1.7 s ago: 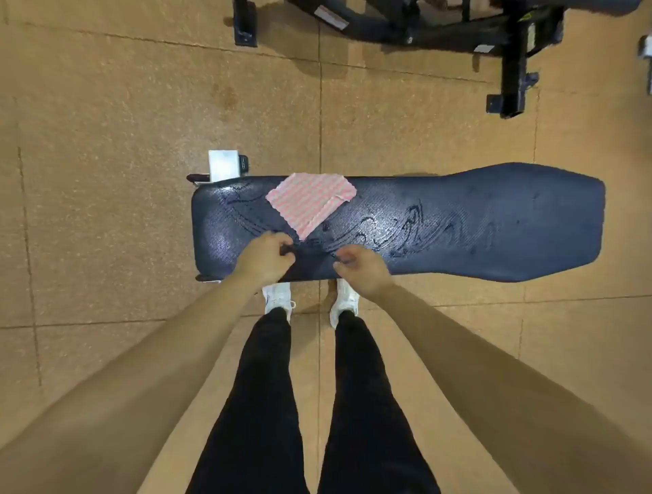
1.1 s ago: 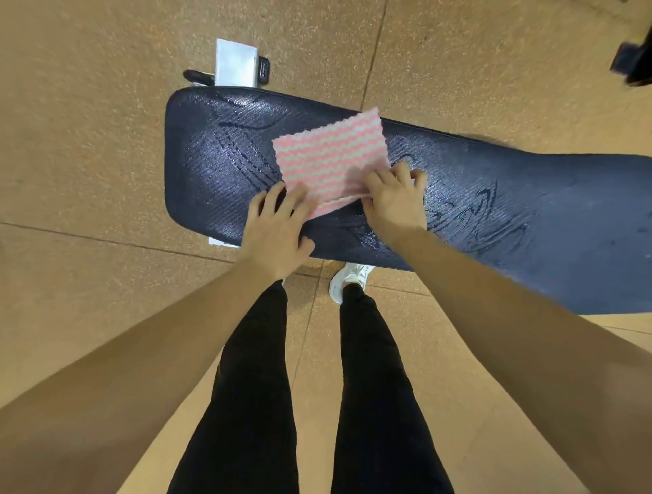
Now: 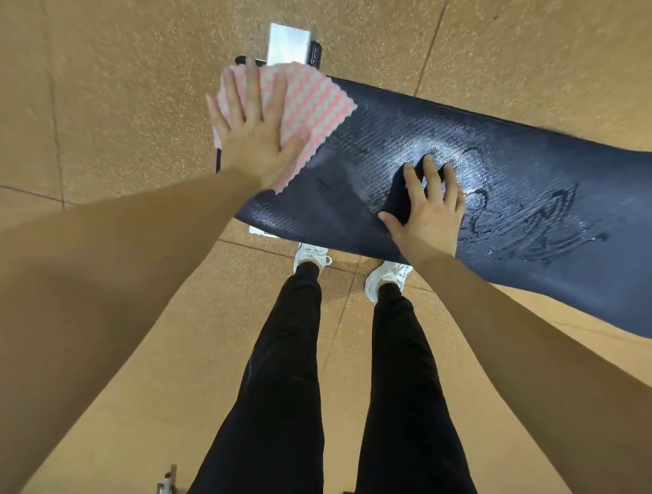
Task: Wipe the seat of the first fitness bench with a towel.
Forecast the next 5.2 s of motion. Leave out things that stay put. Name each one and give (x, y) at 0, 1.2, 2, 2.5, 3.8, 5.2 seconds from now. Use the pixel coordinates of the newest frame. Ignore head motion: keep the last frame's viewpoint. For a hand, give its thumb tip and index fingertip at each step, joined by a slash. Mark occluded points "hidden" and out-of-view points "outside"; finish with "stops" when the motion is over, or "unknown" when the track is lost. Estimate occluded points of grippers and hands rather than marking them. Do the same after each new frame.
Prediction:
pink and white striped towel: (280, 117) (335, 125) (409, 197) (459, 165) (519, 224) (596, 266)
left hand: (303, 126)/(274, 75) (365, 129)/(351, 78) (417, 236)/(423, 186) (464, 204)/(472, 146) (493, 262)/(519, 219) (561, 299)/(579, 260)
right hand: (385, 213)/(412, 169) (414, 233)/(449, 193) (469, 261)/(512, 227) (470, 260)/(509, 228) (547, 270)/(596, 238) outside

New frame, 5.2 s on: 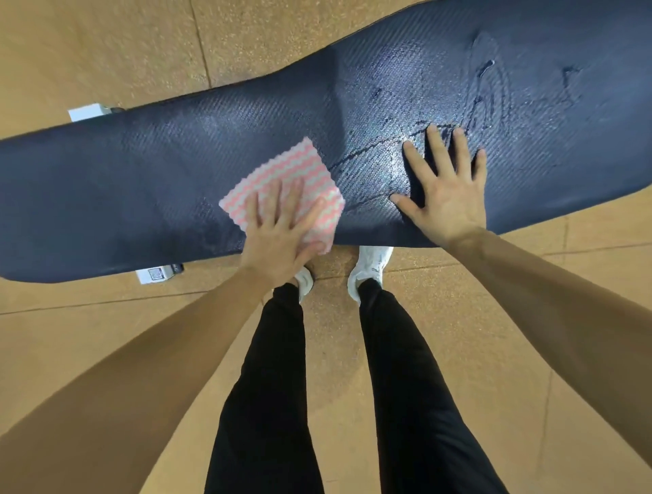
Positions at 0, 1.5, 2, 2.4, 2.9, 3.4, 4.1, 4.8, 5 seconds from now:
pink and white striped towel: (287, 198) (367, 79) (376, 159) (384, 156) (465, 92) (489, 154) (544, 160) (647, 37) outside
left hand: (321, 242)/(315, 196) (399, 114)/(399, 56) (403, 204)/(407, 153) (420, 195)/(418, 149) (505, 125)/(492, 74) (519, 187)/(517, 140) (569, 207)/(570, 160) outside outside
right hand: (396, 193)/(413, 143) (447, 190)/(467, 140) (445, 191)/(465, 140) (478, 189)/(492, 139) (591, 161)/(612, 106) (606, 164)/(624, 119) (635, 184)/outside (635, 181)/outside (640, 185)/(645, 163)

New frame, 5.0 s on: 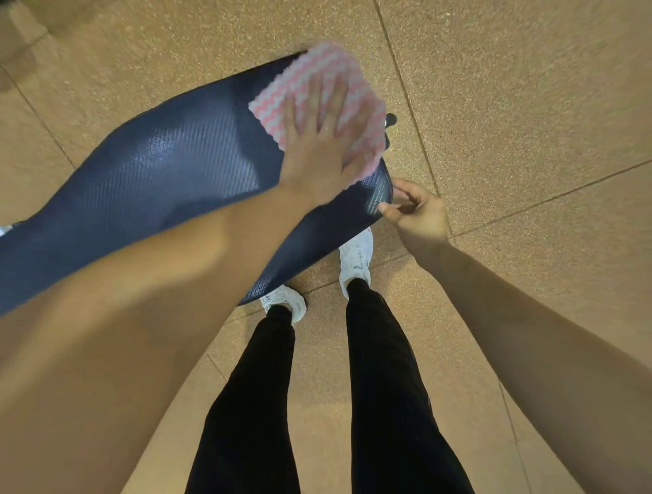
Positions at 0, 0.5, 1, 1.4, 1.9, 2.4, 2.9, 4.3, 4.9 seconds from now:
pink and white striped towel: (321, 112) (354, 186) (367, 173) (341, 109) (280, 86) (177, 123) (93, 182) (1, 256) outside
left hand: (367, 146)/(363, 96) (373, 221)/(390, 184) (385, 141)/(368, 140) (347, 74)/(347, 64) (262, 76)/(268, 59) (149, 121)/(155, 113) (34, 244)/(17, 225) outside outside
right hand: (380, 211)/(388, 186) (412, 214)/(415, 197) (381, 190)/(397, 154) (358, 130)/(359, 97) (292, 82)/(292, 52) (179, 108)/(196, 99) (81, 176)/(94, 163) outside outside

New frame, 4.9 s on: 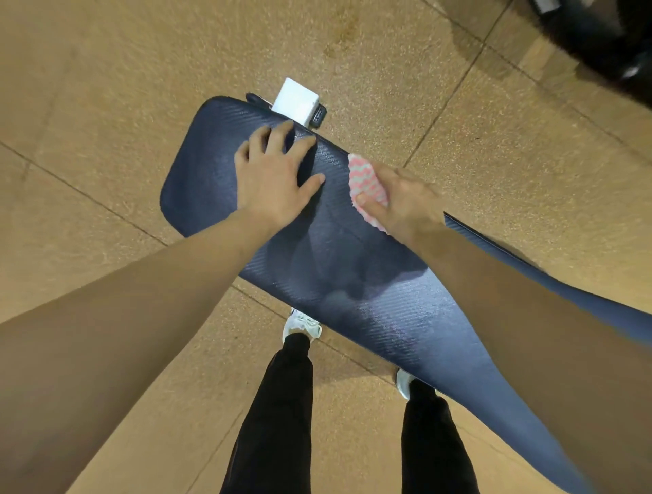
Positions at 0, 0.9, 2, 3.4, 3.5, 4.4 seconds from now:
pink and white striped towel: (368, 188) (295, 149) (165, 188) (274, 273) (282, 277) (359, 326)
left hand: (321, 174)/(307, 137) (195, 173)/(173, 155) (128, 210)/(124, 190) (287, 270)/(237, 274) (296, 272)/(246, 282) (370, 311)/(338, 312)
right hand: (361, 193)/(373, 158) (277, 142)/(288, 120) (169, 227)/(126, 168) (402, 318)/(391, 273) (411, 321)/(400, 279) (462, 360)/(463, 319)

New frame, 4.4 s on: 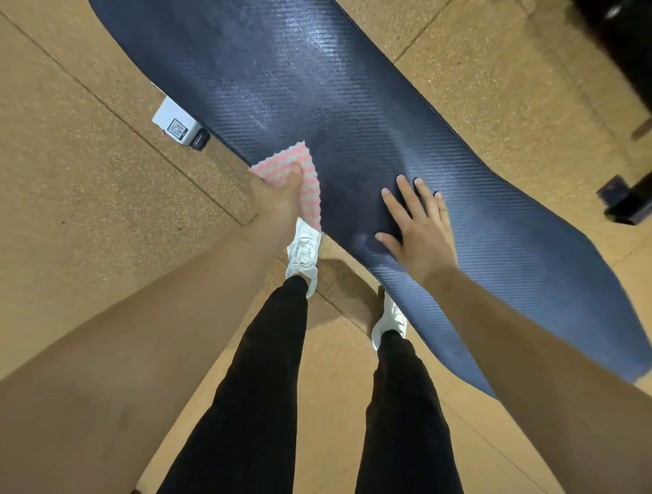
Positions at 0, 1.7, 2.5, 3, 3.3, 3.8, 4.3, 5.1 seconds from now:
pink and white striped towel: (290, 181) (445, 344) (451, 356) (490, 388) (525, 409) (570, 420) (586, 408) (606, 403)
left hand: (302, 155)/(275, 170) (462, 342)/(437, 350) (419, 349)/(424, 336) (456, 376)/(482, 350) (467, 385)/(478, 351) (527, 405)/(553, 377) (515, 395)/(550, 372) (514, 401)/(533, 386)
right hand: (383, 229)/(392, 188) (489, 364)/(508, 332) (455, 355)/(440, 355) (506, 393)/(487, 380) (544, 412)/(526, 399) (571, 420)/(572, 416) (583, 412)/(604, 400) (551, 412)/(601, 400)

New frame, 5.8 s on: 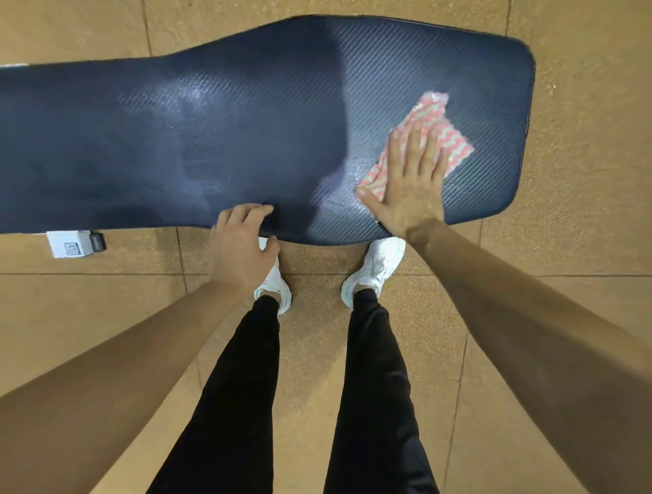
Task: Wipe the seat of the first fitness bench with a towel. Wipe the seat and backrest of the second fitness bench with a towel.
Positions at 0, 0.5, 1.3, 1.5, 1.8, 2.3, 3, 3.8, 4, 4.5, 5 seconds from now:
pink and white striped towel: (418, 148) (276, 308) outside hidden hidden hidden hidden hidden outside outside outside
left hand: (271, 237)/(266, 209) (200, 263)/(195, 233) outside unknown
right hand: (359, 186)/(400, 134) (274, 286)/(267, 281) outside unknown

